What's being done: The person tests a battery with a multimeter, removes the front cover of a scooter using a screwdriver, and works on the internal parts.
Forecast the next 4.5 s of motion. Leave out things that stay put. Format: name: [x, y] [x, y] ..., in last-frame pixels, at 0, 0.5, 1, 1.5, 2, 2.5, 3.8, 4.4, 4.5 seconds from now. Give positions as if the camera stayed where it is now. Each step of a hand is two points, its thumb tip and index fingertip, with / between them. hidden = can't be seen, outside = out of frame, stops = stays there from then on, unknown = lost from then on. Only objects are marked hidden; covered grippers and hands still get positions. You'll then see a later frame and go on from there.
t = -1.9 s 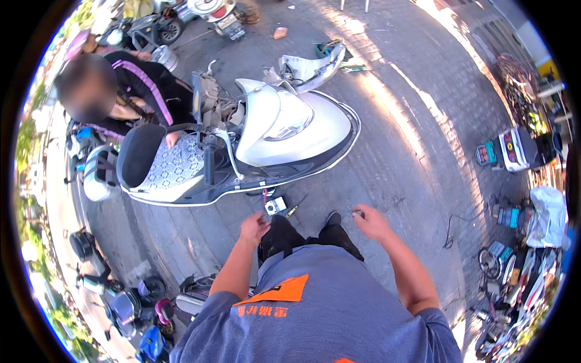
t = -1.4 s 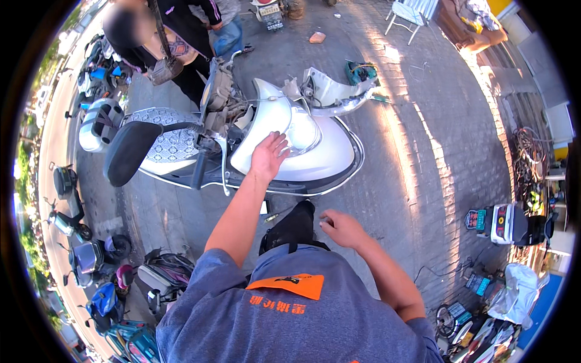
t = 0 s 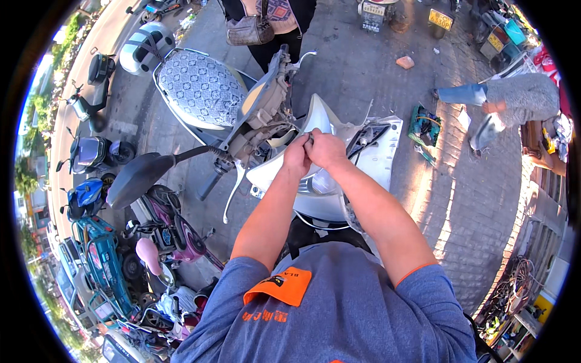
silver-white handlebar cover panel: [374, 154] [374, 154] [374, 154] [374, 154] [374, 154] [374, 154] [373, 182] [295, 269] [282, 278]
left hand: [306, 134]/[313, 133] [303, 135]/[309, 134] [299, 133]/[310, 132] [298, 133]/[308, 132] [305, 138]/[313, 135] [304, 136]/[308, 135] [352, 220]/[334, 198] [275, 279]/[267, 265] [265, 286]/[258, 272]
right hand: [308, 141]/[316, 138] [306, 143]/[311, 141] [304, 141]/[308, 141] [304, 142]/[308, 142] [305, 140]/[315, 141] [305, 142]/[314, 143] [354, 185]/[352, 188] [277, 306]/[275, 300] [263, 309]/[261, 304]

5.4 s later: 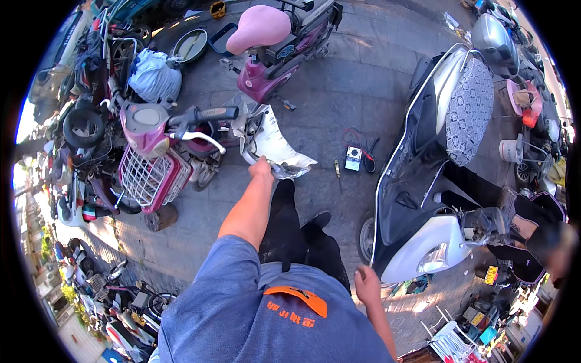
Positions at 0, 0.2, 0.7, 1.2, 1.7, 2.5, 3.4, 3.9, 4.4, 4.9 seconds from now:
silver-white handlebar cover panel: [272, 143] [266, 126] [237, 109] [235, 100] [251, 106] stops
left hand: [263, 156]/[263, 160] [260, 138]/[257, 146] [231, 120]/[232, 125] [226, 116]/[229, 119] [243, 113]/[240, 124] [338, 181]/[333, 181] [333, 156]/[331, 149] [328, 169]/[328, 163] [305, 182]/[305, 177] [332, 184]/[330, 176]
right hand: [358, 273]/[360, 267] [340, 267]/[340, 263] [318, 260]/[314, 258] [305, 258]/[301, 257] [304, 252]/[300, 250] [350, 266]/[348, 263] [305, 266]/[306, 261] [292, 268]/[291, 266] [275, 284]/[268, 276] [286, 281]/[281, 278]

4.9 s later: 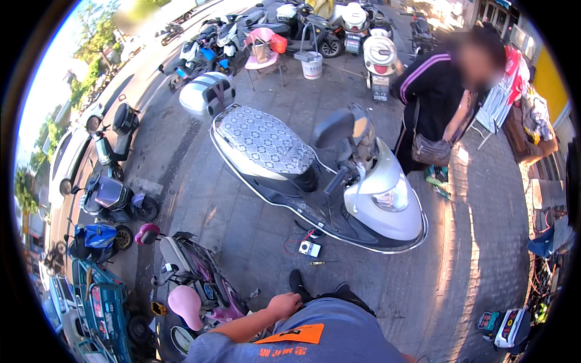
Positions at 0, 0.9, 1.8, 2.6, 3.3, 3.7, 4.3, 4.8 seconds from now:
yellow-handled screwdriver: [319, 263] [319, 263] [319, 263] [319, 263] [319, 263] [324, 263] [331, 237] [328, 229]
left hand: [301, 304]/[297, 302] [289, 282]/[287, 281] [279, 285]/[275, 292] [311, 275]/[308, 279] [316, 266]/[316, 271] [323, 255]/[320, 255] [331, 238]/[333, 234] [321, 228]/[323, 226]
right hand: [386, 334]/[382, 338] [374, 310]/[370, 313] [372, 304]/[369, 306] [341, 271]/[342, 270] [325, 274]/[326, 270] [316, 269]/[316, 264] [331, 244]/[333, 238] [355, 233]/[355, 228]

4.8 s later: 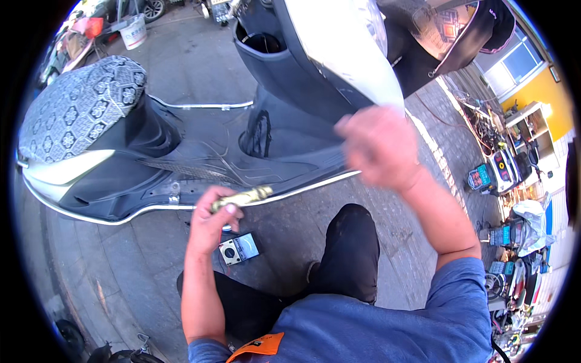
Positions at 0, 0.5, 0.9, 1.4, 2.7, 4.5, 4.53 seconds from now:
yellow-handled screwdriver: [254, 194] [150, 54] outside [211, 14] [213, 33] outside outside
left hand: [236, 204]/[237, 195] [79, 86]/[95, 83] [101, 15]/[111, 23] [139, 28]/[150, 28] [146, 47]/[159, 50] [109, 38]/[119, 24] [107, 34]/[118, 22]
right hand: [348, 143]/[344, 127] outside outside outside outside outside outside

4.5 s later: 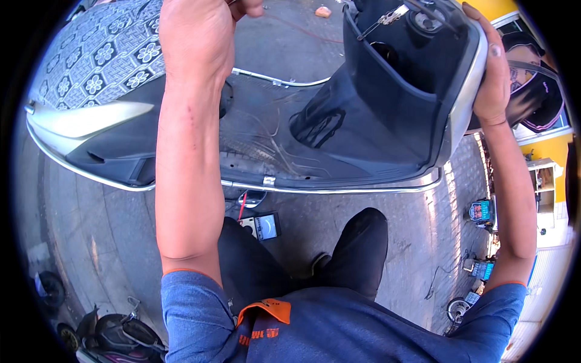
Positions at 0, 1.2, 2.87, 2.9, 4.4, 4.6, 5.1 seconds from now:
yellow-handled screwdriver: [418, 6] outside outside outside outside [328, 1] [289, 7]
left hand: outside outside outside outside [303, 2]/outside [331, 7]/outside [392, 10]/[375, 1]
right hand: [498, 46]/[468, 11] [476, 47]/[477, 19] [484, 44]/[472, 17] [482, 45]/[468, 19] [491, 48]/[468, 11] stops

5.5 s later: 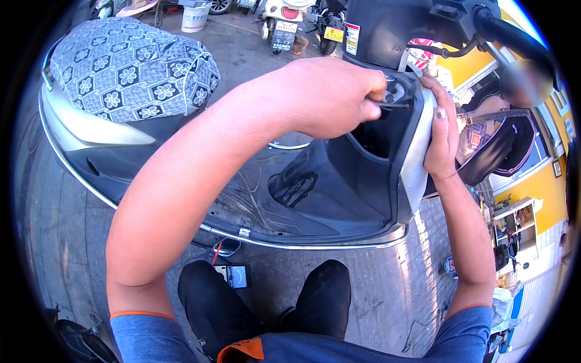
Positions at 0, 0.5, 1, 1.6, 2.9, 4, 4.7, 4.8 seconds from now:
yellow-handled screwdriver: [304, 102] [290, 108] [265, 111] hidden [359, 252] [235, 87] [350, 22] [352, 29]
left hand: [371, 108]/[361, 100] [393, 104]/[388, 99] [396, 106]/[397, 99] [398, 107]/[397, 98] [319, 178]/[327, 201] [117, 119]/[175, 131] outside/[307, 2] outside/[313, 8]
right hand: [440, 111]/[427, 82] [442, 110]/[428, 81] [440, 110]/[426, 81] [440, 108]/[427, 81] [340, 264]/[366, 223] [455, 122]/[460, 95] [441, 98]/[427, 80] [442, 96]/[427, 79]

